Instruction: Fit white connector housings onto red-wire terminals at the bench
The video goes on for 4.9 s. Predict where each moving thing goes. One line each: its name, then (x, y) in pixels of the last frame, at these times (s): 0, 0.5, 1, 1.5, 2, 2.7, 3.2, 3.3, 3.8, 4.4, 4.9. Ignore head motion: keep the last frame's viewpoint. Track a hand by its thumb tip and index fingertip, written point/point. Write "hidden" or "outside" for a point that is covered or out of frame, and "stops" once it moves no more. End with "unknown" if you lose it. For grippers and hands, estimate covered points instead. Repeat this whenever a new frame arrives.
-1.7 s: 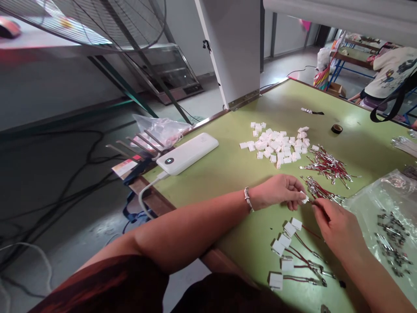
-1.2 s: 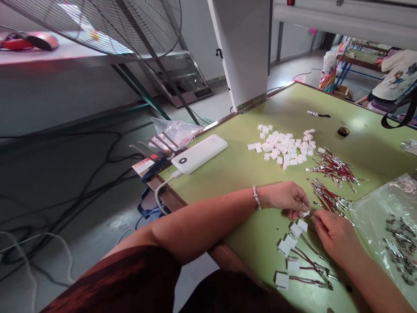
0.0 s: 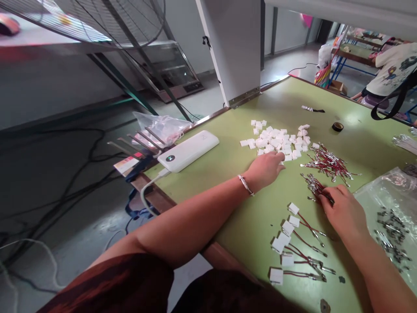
white connector housing: hidden (296, 179) (301, 189) (303, 200) (289, 212) (290, 211) (290, 211) (290, 211) hidden hidden hidden
white connector housing: hidden hidden hidden hidden hidden (287, 172) (302, 190) (303, 191) (304, 204) (295, 212) (295, 212)
white connector housing: hidden hidden hidden hidden hidden (295, 166) (295, 166) (295, 166) (295, 166) (296, 165) (292, 177)
red wire with metal terminals: (323, 193) (318, 196) (310, 198) (309, 204) (299, 221) (306, 230) (306, 230) (306, 230) hidden hidden hidden
red wire with metal terminals: hidden hidden hidden hidden hidden (318, 196) (312, 200) (312, 200) (311, 208) (308, 231) (308, 231)
left hand: (282, 166)/(281, 163) (297, 176)/(299, 176) (304, 188)/(305, 187) (307, 203)/(307, 201) (285, 163)/(284, 163) (289, 173)/(287, 170) (306, 198)/(306, 189) (306, 199)/(307, 191) (308, 214)/(309, 205) (297, 178)/(299, 171) (292, 180)/(296, 176)
right hand: (322, 195)/(322, 196) (320, 197)/(321, 201) (314, 204)/(311, 207) (310, 206)/(313, 218) (307, 215)/(304, 223) (321, 199)/(321, 201) (315, 202)/(316, 214) (313, 204)/(314, 216) (308, 208)/(312, 220) (321, 199)/(321, 202) (322, 198)/(321, 201)

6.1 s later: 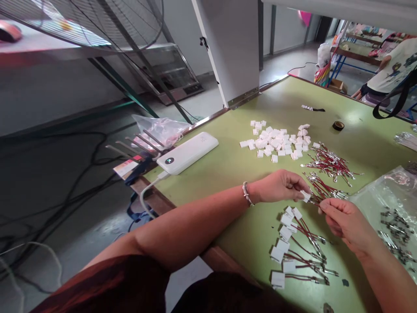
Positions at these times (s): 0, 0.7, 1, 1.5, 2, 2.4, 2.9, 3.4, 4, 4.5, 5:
white connector housing: (306, 196) (299, 204) (304, 210) (304, 210) (304, 210) (304, 210) hidden hidden hidden hidden hidden
white connector housing: (274, 158) (274, 158) (278, 160) (300, 184) (303, 187) (306, 195) (306, 204) hidden hidden hidden hidden
red wire with metal terminals: (316, 202) (308, 213) (315, 229) (315, 229) (315, 229) (315, 229) hidden hidden hidden hidden hidden
red wire with metal terminals: hidden hidden (315, 197) (318, 195) (312, 200) (315, 205) (311, 210) hidden hidden hidden hidden
left hand: (305, 200)/(311, 197) (302, 186)/(300, 177) (280, 164)/(276, 160) (303, 190)/(305, 181) (306, 193)/(310, 188) (308, 200)/(313, 196) (310, 208)/(310, 207) (314, 226)/(313, 223) (290, 169)/(280, 177) (264, 157)/(264, 152) (300, 180)/(298, 180)
right hand: (317, 204)/(319, 215) (307, 214)/(306, 222) (318, 203)/(318, 205) (321, 200)/(320, 202) (314, 206)/(315, 219) (315, 208)/(319, 221) (307, 213)/(313, 228) (343, 194)/(341, 202) (324, 200)/(324, 203) (318, 214)/(319, 217) (313, 203)/(314, 212)

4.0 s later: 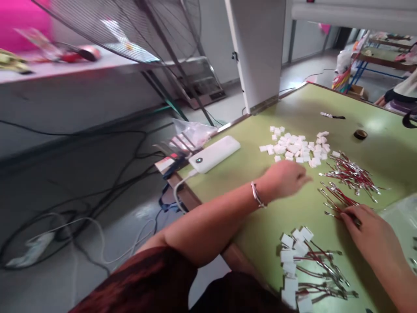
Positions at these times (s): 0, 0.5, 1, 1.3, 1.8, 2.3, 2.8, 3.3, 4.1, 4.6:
white connector housing: hidden hidden (312, 192) (316, 198) (322, 211) (319, 220) (320, 215) (310, 239) stops
white connector housing: hidden hidden hidden hidden hidden hidden hidden hidden (296, 173) (321, 200)
red wire with metal terminals: hidden (326, 217) (328, 215) (329, 210) (329, 212) (327, 225) (326, 221) (326, 251) hidden hidden
red wire with metal terminals: hidden hidden hidden hidden hidden hidden hidden hidden (371, 196) (332, 208)
left hand: (308, 176)/(296, 183) (280, 161)/(280, 157) (318, 188)/(316, 188) (320, 193)/(316, 193) (329, 209)/(324, 207) (331, 223)/(323, 220) (322, 222)/(322, 218) (319, 208)/(312, 209) (299, 175)/(302, 175) (323, 205)/(329, 202)
right hand: (342, 211)/(341, 214) (334, 225)/(336, 230) (330, 213)/(332, 224) (330, 214)/(332, 226) (333, 216)/(333, 226) (329, 225)/(328, 237) (326, 224)/(323, 230) (338, 214)/(338, 217) (374, 203)/(371, 204) (338, 213)/(332, 212)

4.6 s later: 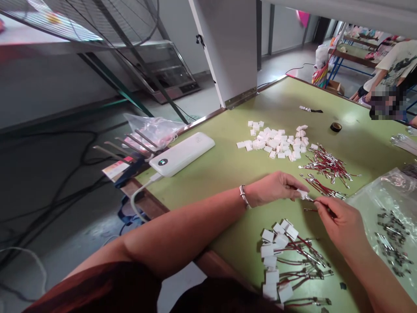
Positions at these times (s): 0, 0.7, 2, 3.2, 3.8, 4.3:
white connector housing: (303, 194) (304, 204) (295, 218) (295, 218) hidden hidden
white connector housing: hidden hidden hidden (303, 198) (296, 216) (297, 213)
red wire with metal terminals: (313, 200) (312, 207) (309, 234) (309, 234) hidden hidden
red wire with metal terminals: hidden hidden (313, 207) (309, 207) (305, 221) (310, 231)
left hand: (303, 198)/(310, 195) (305, 209)/(308, 203) (275, 168)/(278, 171) (309, 201)/(306, 196) (258, 140)/(257, 135) (271, 151)/(272, 148)
right hand: (318, 205)/(313, 204) (317, 208)/(314, 213) (317, 208)/(318, 212) (310, 209)/(311, 219) (309, 215)/(307, 220) (319, 201)/(319, 205)

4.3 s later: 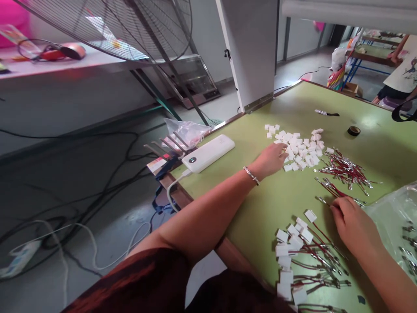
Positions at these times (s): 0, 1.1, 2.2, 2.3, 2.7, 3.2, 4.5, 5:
white connector housing: hidden (313, 194) (309, 215) (311, 215) (311, 215) (311, 215) hidden hidden
white connector housing: hidden hidden hidden (284, 159) (289, 163) (309, 187) (317, 205) (309, 219)
red wire with metal terminals: (326, 203) (321, 207) (318, 222) (326, 236) (326, 236) (326, 236) hidden hidden
red wire with metal terminals: hidden hidden hidden hidden (326, 199) (328, 200) (322, 213) (326, 234)
left hand: (286, 153)/(286, 150) (317, 189)/(315, 190) (299, 164)/(296, 160) (289, 160)/(286, 158) (289, 166)/(293, 161) (313, 186)/(313, 185) (326, 210)/(323, 211) (305, 173)/(299, 173)
right hand: (334, 206)/(334, 210) (325, 213)/(323, 219) (322, 216)/(319, 224) (330, 207)/(327, 209) (339, 207)/(339, 211) (331, 205)/(331, 210) (323, 214)/(321, 223) (336, 198)/(336, 202)

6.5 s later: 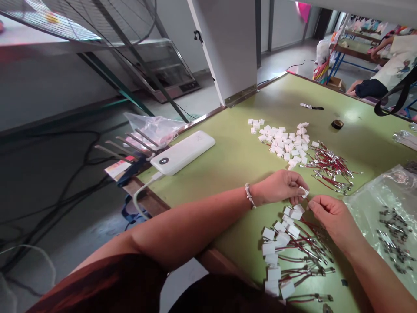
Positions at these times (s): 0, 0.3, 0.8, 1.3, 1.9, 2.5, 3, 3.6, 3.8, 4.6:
white connector housing: (304, 192) (301, 198) (305, 195) (300, 201) (300, 201) (300, 201) (300, 201) (300, 201) hidden hidden
white connector housing: hidden hidden hidden (295, 165) (299, 181) (298, 181) (305, 187) (305, 193) (306, 199) (296, 210)
red wire with metal terminals: (309, 200) (307, 205) (311, 199) (313, 211) (313, 211) (313, 211) (313, 211) hidden hidden hidden
red wire with metal terminals: hidden hidden hidden (319, 189) (319, 185) (315, 192) (313, 193) (312, 199) (312, 201) (312, 229)
left hand: (309, 196)/(308, 195) (307, 201)/(306, 200) (306, 199)/(309, 200) (297, 172)/(298, 164) (301, 176)/(302, 177) (302, 182)/(307, 180) (307, 187)/(306, 184) (309, 198)/(309, 194) (311, 199)/(310, 199) (295, 180)/(300, 177)
right hand: (309, 204)/(314, 217) (307, 206)/(313, 219) (316, 195)/(315, 201) (322, 193)/(322, 192) (321, 191)/(320, 191) (318, 197)/(317, 198) (319, 198)/(315, 197) (317, 201)/(314, 207) (314, 203)/(311, 208) (318, 191)/(318, 192)

